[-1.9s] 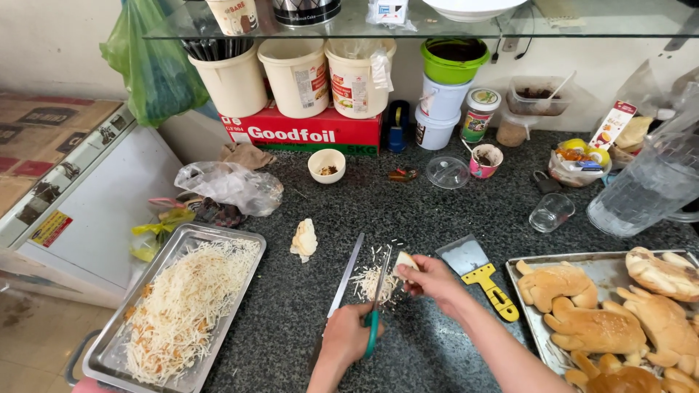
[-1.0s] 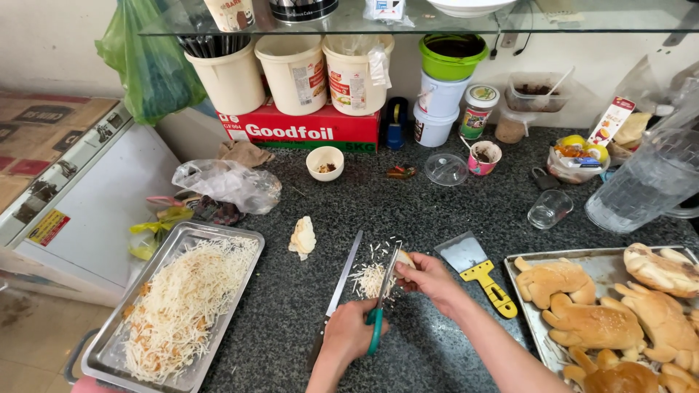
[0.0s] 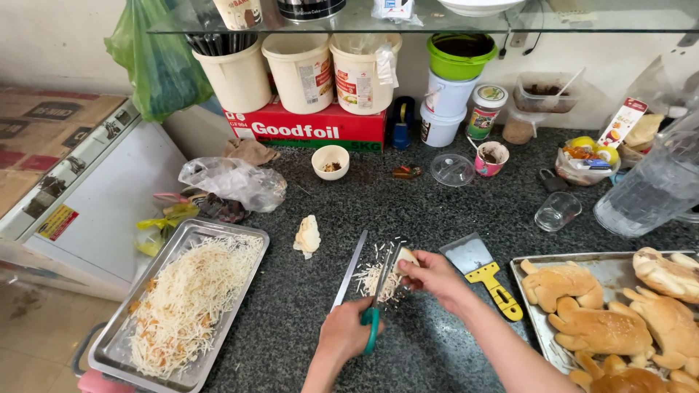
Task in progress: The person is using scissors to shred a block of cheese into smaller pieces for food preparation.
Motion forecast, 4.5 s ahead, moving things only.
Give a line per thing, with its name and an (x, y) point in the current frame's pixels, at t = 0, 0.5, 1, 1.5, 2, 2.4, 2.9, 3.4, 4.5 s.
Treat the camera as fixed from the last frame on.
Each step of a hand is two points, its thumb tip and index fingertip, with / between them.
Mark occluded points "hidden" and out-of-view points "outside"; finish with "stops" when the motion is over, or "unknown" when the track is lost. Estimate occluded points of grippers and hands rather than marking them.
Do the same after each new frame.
small pale piece of cheese: (406, 259) (405, 261) (406, 261) (401, 280) (402, 273) (402, 273) (400, 276) (404, 269) (398, 276)
left hand: (378, 327)/(376, 311) (382, 329)/(379, 317) (382, 331)/(382, 313) (381, 329)/(382, 319) (381, 331)/(379, 319) (381, 332)/(378, 328) (380, 329)/(377, 326) (382, 330)/(378, 326) (381, 330)/(381, 309)

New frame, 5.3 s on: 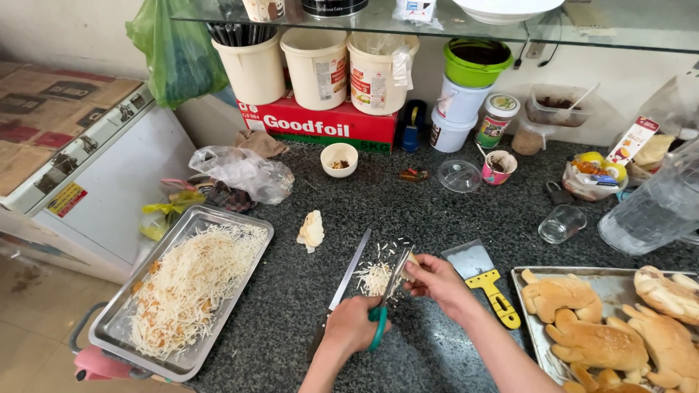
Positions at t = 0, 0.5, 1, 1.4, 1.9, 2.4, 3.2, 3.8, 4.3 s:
left hand: (384, 328)/(379, 323) (384, 329)/(383, 320) (382, 328)/(383, 319) (385, 327)/(381, 319) (384, 330)/(385, 316) (383, 326)/(384, 320) (386, 329)/(380, 326) (394, 328)/(389, 325) (397, 328)/(399, 315)
right hand: (408, 267)/(403, 269) (407, 270)/(402, 271) (403, 275)/(399, 277) (408, 267)/(404, 267) (407, 269)/(403, 272) (402, 276)/(398, 278) (407, 270)/(402, 269) (412, 278)/(408, 278) (413, 280)/(410, 280)

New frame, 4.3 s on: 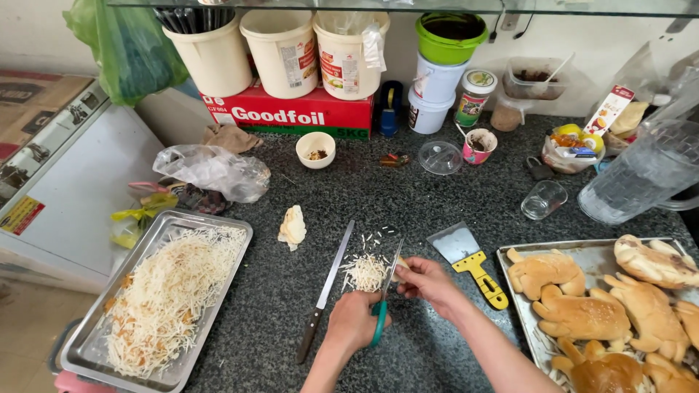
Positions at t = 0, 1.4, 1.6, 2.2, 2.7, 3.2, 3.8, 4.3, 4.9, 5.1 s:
left hand: (385, 322)/(385, 309) (379, 322)/(379, 310) (377, 321)/(376, 313) (381, 324)/(376, 319) (379, 323)/(375, 319) (376, 321)/(373, 315) (381, 325)/(376, 320) (378, 322)/(379, 310) (376, 324)/(370, 300) (377, 324)/(372, 320)

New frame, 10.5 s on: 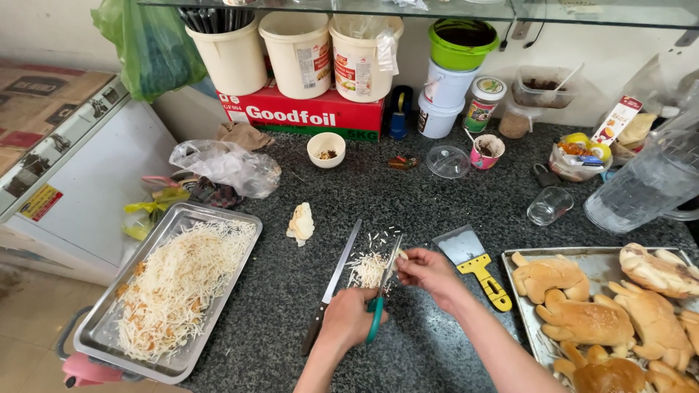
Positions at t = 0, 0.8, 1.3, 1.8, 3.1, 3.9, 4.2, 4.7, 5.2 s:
left hand: (381, 320)/(380, 314) (375, 321)/(378, 310) (380, 321)/(381, 304) (379, 320)/(376, 304) (380, 319)/(377, 318) (380, 323)/(374, 318) (380, 324)/(381, 307) (380, 320)/(381, 306) (374, 319)/(370, 303)

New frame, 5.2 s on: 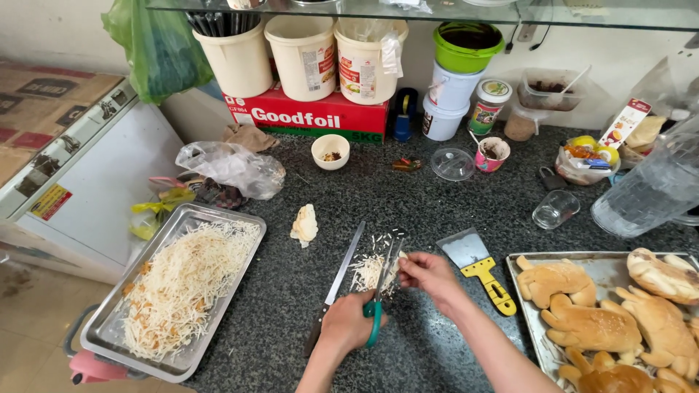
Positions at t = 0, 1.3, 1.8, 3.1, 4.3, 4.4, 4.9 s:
green-handled scissors: (377, 296) (381, 296) (376, 305) (383, 323) (380, 310) (384, 309) (390, 304)
small pale piece of cheese: (402, 255) (398, 261) (390, 271) (393, 279) (406, 268) stops
left hand: (379, 321)/(375, 305) (383, 323)/(383, 311) (378, 330)/(374, 326) (388, 355)/(381, 339) (379, 334)/(374, 326) (382, 335)/(377, 328) (394, 331)/(387, 327)
right hand: (402, 264)/(397, 266) (397, 269)/(393, 269) (389, 278)/(385, 279) (394, 286)/(387, 288) (405, 276)/(400, 278) stops

